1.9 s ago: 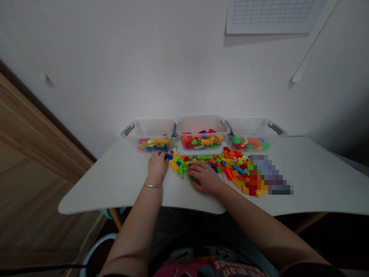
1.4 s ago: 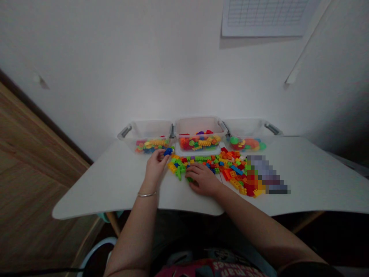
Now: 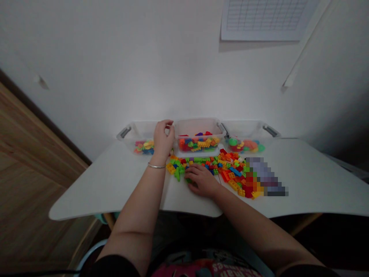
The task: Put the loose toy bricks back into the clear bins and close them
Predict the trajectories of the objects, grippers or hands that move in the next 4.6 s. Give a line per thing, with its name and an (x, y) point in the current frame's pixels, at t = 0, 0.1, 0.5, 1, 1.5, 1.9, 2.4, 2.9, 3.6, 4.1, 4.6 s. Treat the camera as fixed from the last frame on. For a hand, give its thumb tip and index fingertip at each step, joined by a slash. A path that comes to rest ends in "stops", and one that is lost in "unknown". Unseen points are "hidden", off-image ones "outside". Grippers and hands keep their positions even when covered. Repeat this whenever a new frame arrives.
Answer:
lime green toy brick: hidden hidden (173, 162) (173, 162) (169, 158) (177, 139) (191, 131) hidden hidden hidden hidden
left hand: (171, 127)/(172, 123) (164, 133)/(166, 130) (160, 160)/(161, 157) (161, 162)/(161, 162) (170, 160)/(171, 155) (178, 143)/(175, 138) (193, 132)/(190, 127) (186, 128)/(181, 118) (173, 157)/(176, 155) (178, 157)/(176, 152) (174, 166)/(175, 161)
right hand: (190, 184)/(185, 179) (190, 184)/(184, 179) (190, 184)/(183, 177) (199, 167)/(199, 158) stops

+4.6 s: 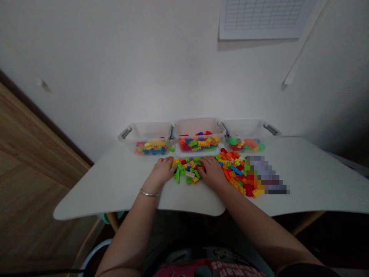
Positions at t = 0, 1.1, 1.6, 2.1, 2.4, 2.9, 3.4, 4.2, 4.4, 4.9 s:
small lime green toy brick: (172, 149) (170, 147) (167, 143) (181, 133) (189, 135) hidden hidden hidden hidden hidden
yellow toy brick: hidden hidden (168, 174) (168, 174) (168, 174) (168, 174) (168, 174) (167, 170) (165, 168) (173, 156)
left hand: (175, 166)/(175, 161) (170, 156)/(169, 157) (169, 157)/(169, 155) (180, 136)/(181, 130) (187, 132)/(189, 132) (174, 134)/(176, 130) (167, 170)/(170, 164) (168, 174)/(167, 164) (168, 171)/(166, 162) (176, 160)/(169, 152)

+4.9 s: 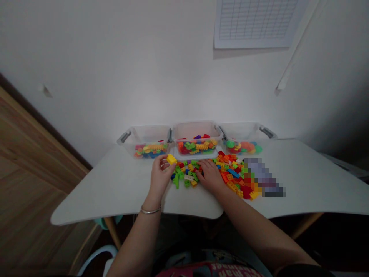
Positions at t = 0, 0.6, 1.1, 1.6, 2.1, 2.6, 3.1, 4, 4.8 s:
yellow toy brick: (171, 159) (190, 130) (194, 138) stops
orange toy brick: hidden hidden hidden hidden hidden hidden hidden (199, 170) (203, 136)
left hand: (174, 163)/(167, 155) (192, 133)/(189, 127) (186, 146)/(186, 136) (188, 172)/(188, 163) (191, 178)/(192, 168) (191, 178)/(192, 169) (189, 178)/(190, 169) (188, 177)/(193, 172) (180, 171)/(176, 163)
right hand: (197, 170)/(197, 163) (197, 170)/(197, 163) (197, 169)/(196, 163) (196, 173)/(191, 170) (198, 172)/(192, 171) (198, 171)/(192, 169) (196, 175)/(190, 170) (198, 172)/(196, 169) (203, 135)/(205, 136)

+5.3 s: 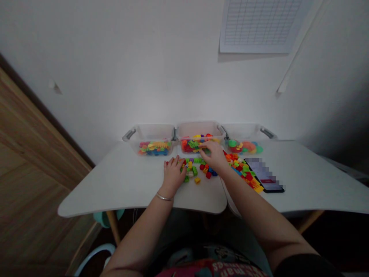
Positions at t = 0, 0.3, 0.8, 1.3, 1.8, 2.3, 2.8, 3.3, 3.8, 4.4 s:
lime green toy brick: (194, 170) (194, 170) (195, 170) (206, 157) (212, 126) (205, 135) stops
right hand: (200, 150)/(198, 147) (196, 174)/(193, 167) (196, 175)/(192, 167) (204, 160)/(206, 154) (210, 130)/(215, 121) (206, 134)/(208, 131) (210, 161)/(210, 153) (203, 174)/(201, 165) (199, 170)/(197, 163) (203, 167)/(200, 163)

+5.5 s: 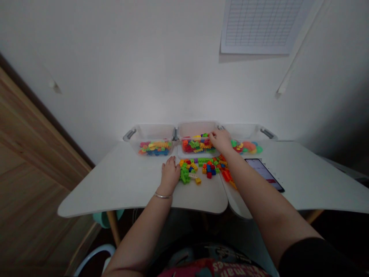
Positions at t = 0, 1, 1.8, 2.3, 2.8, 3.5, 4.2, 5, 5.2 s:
small yellow square brick: (198, 181) (200, 178) (204, 173) (206, 165) (216, 132) hidden hidden hidden hidden
white toy brick: (193, 176) (193, 176) (193, 176) (193, 176) (193, 176) (193, 176) (198, 174) (222, 131) (218, 125)
left hand: (177, 165)/(176, 157) (180, 165)/(181, 158) (185, 167)/(184, 160) stops
right hand: (210, 134)/(210, 136) (197, 180)/(197, 173) (203, 174)/(200, 169) (206, 168)/(203, 164) (214, 132)/(215, 130) (199, 165)/(197, 162) (199, 176)/(196, 171) (222, 135)/(226, 133) (219, 129)/(221, 130)

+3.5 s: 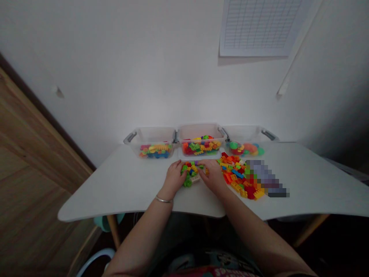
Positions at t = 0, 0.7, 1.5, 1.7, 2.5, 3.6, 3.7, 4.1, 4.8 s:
white toy brick: (195, 178) (198, 177) (221, 133) (218, 127) (213, 139) stops
lime green toy brick: hidden hidden hidden hidden hidden hidden hidden (197, 174) (208, 152)
left hand: (185, 171)/(185, 163) (184, 170)/(185, 163) (183, 171)/(185, 163) (184, 170)/(185, 163) (184, 170)/(185, 163) (188, 172)/(193, 167) (189, 173)/(194, 168) (188, 171)/(191, 167) (183, 168)/(181, 160)
right hand: (199, 167)/(197, 165) (200, 178)/(197, 174) (222, 138)/(226, 135) (219, 131)/(221, 132) (218, 139)/(219, 134) (194, 176)/(195, 169) (195, 175)/(195, 170) (199, 176)/(198, 173) (210, 154)/(211, 150)

